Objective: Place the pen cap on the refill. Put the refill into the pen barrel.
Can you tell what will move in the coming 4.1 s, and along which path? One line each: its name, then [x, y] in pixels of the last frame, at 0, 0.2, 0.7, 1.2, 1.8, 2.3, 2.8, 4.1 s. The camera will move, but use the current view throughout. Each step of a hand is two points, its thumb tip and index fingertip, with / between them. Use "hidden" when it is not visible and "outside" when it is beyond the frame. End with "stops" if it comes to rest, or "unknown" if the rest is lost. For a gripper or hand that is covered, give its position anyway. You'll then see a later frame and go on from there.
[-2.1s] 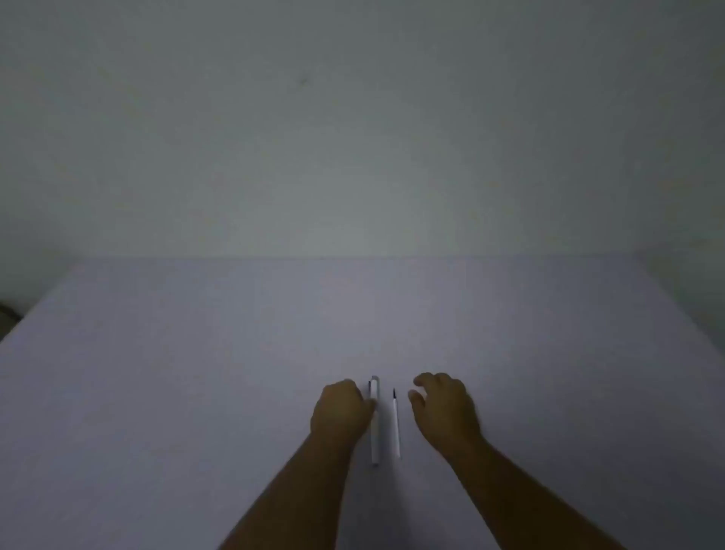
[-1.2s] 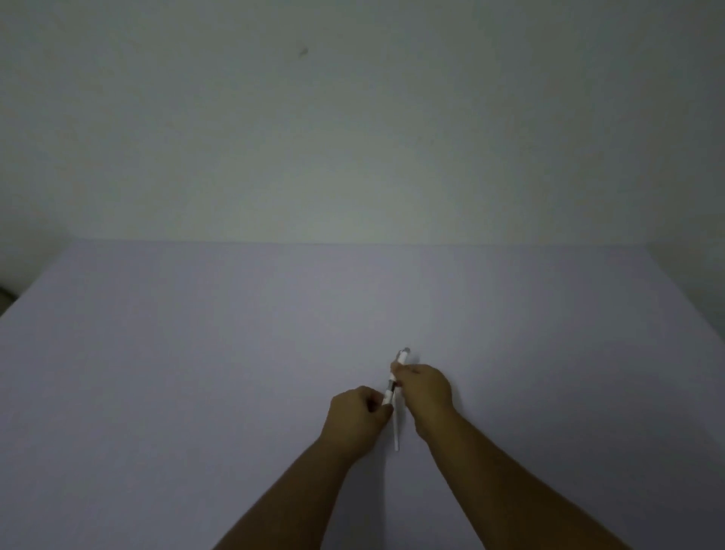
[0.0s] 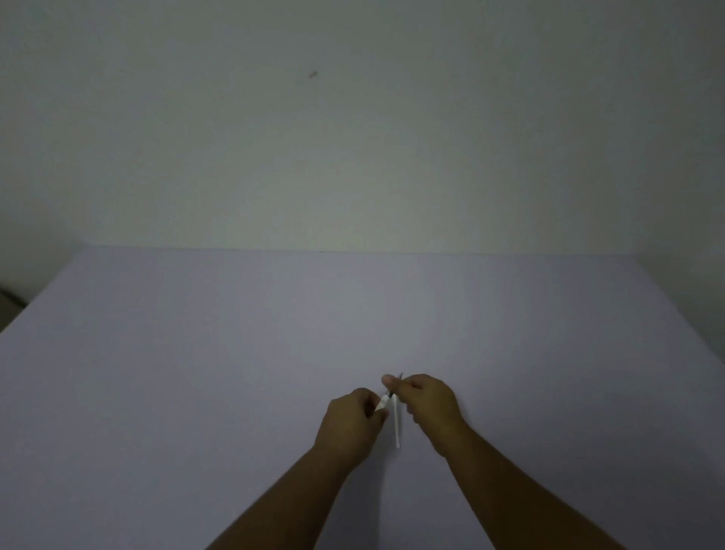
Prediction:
white pen barrel: [381, 405] [384, 402] [389, 394] [387, 397] [383, 393] [379, 385] [379, 387] [384, 409]
silver pen grip tip: [394, 386] [400, 382] [404, 380] [402, 385] [404, 376] [399, 370] [400, 367] [434, 414]
left hand: [382, 400]/[377, 403] [384, 399]/[385, 404] [385, 389]/[387, 396] [385, 391]/[386, 394] [381, 386]/[381, 388] [378, 379]/[377, 381] [378, 381]/[377, 378] [383, 411]/[391, 404]
right hand: [385, 376]/[396, 401] [386, 375]/[390, 390] [400, 374]/[395, 373] [393, 375]/[394, 380] [391, 371]/[389, 378] [391, 362]/[388, 359] [394, 368]/[395, 349] [433, 404]/[429, 398]

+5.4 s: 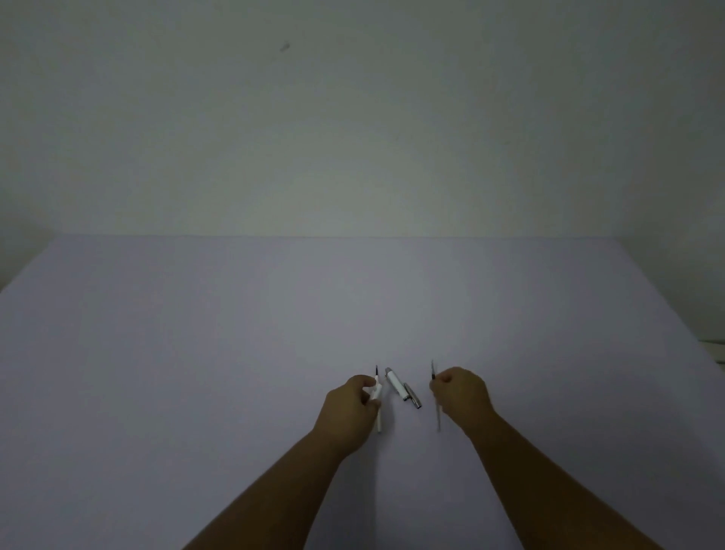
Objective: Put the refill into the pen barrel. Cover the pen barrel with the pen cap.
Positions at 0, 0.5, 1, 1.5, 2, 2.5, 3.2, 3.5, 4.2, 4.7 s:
white pen barrel: [373, 394] [361, 392] [351, 392] [351, 400] [362, 397] [364, 391] [362, 394] [362, 397] [368, 401] [366, 394]
silver pen grip tip: [412, 395] [412, 395] [412, 395] [412, 395] [412, 395] [412, 395] [410, 395] [408, 393] [396, 351] [379, 370]
white refill with black tip: [378, 400] [378, 400] [377, 395] [379, 360] [379, 372] [371, 371] [369, 375] [369, 380] [378, 384] hidden
clear refill with dark ink: [436, 396] [424, 400] [421, 424] stops
left hand: [375, 392]/[375, 379] [363, 393]/[363, 388] [355, 395]/[350, 393] [356, 403]/[352, 400] [367, 398]/[364, 395] [368, 392]/[370, 377] [365, 399]/[370, 379] [365, 402]/[371, 382] [371, 403]/[376, 382] [369, 398]/[368, 392]
right hand: [434, 382]/[433, 390] [427, 387]/[430, 398] [376, 392]/[383, 388] [382, 362]/[378, 368] [378, 369]/[376, 377] [395, 352]/[394, 361] [412, 392]/[419, 396] [415, 387]/[422, 392] [396, 352]/[394, 352] [372, 370]/[372, 370]

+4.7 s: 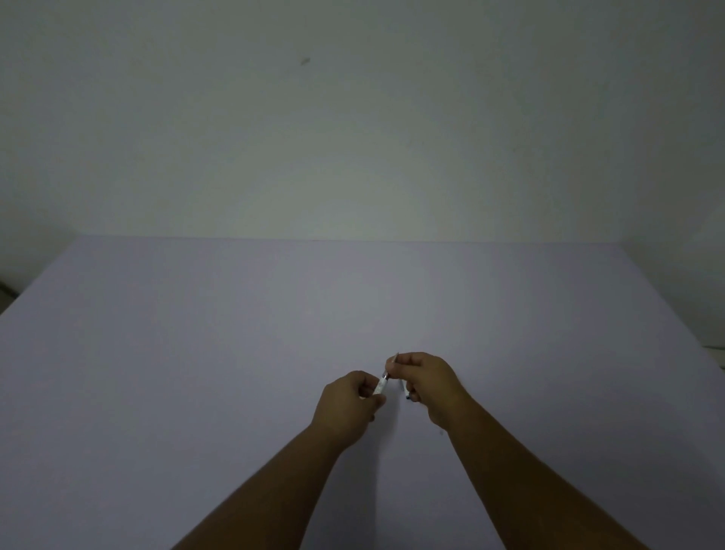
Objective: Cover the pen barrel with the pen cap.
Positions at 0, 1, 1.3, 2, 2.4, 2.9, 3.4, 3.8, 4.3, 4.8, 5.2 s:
white pen barrel: [378, 389] [382, 387] [379, 388] [379, 384] [377, 382] [378, 380] [379, 382] [375, 380] [360, 395] [372, 394] [372, 395]
white pen cap with clip: [406, 388] [406, 388] [406, 388] [406, 388] [406, 388] [406, 388] [406, 388] [406, 388] [400, 367] [384, 337] [380, 350]
silver pen grip tip: [391, 366] [394, 365] [391, 368] [390, 365] [389, 361] [389, 361] [391, 362] [385, 358] [367, 365] [379, 366] hidden
left hand: [381, 392]/[381, 387] [385, 390]/[384, 386] [383, 394]/[380, 389] [381, 391]/[379, 385] [381, 389]/[378, 382] [383, 385]/[379, 380] [382, 386]/[378, 382] [381, 387]/[375, 382] [371, 394]/[366, 390] [383, 393]/[379, 389] [382, 386]/[381, 385]
right hand: [384, 365]/[384, 366] [379, 349]/[388, 371] [378, 353]/[389, 371] [380, 354]/[382, 363] [380, 356]/[382, 363] [381, 351]/[383, 360] [378, 355]/[383, 364] [402, 338]/[401, 353] [400, 363]/[405, 382] [385, 338]/[382, 340] [377, 353]/[376, 356]

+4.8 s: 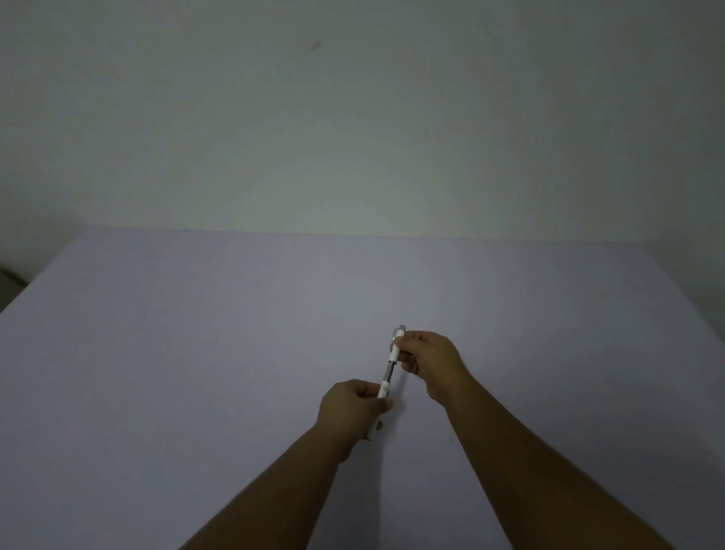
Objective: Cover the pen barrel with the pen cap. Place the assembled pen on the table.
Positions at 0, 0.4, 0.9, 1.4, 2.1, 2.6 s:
white pen barrel: [381, 399] [381, 400] [384, 407] [388, 413] stops
white pen cap with clip: [397, 345] [392, 359] [387, 364] [389, 368] stops
clear refill with dark ink: [451, 434] [448, 421] [446, 408] [418, 400] stops
right hand: [395, 340]/[392, 343] [387, 357]/[385, 360] [445, 379]/[448, 390] [422, 400]/[422, 394] [414, 401]/[414, 407] [412, 398]/[415, 407]

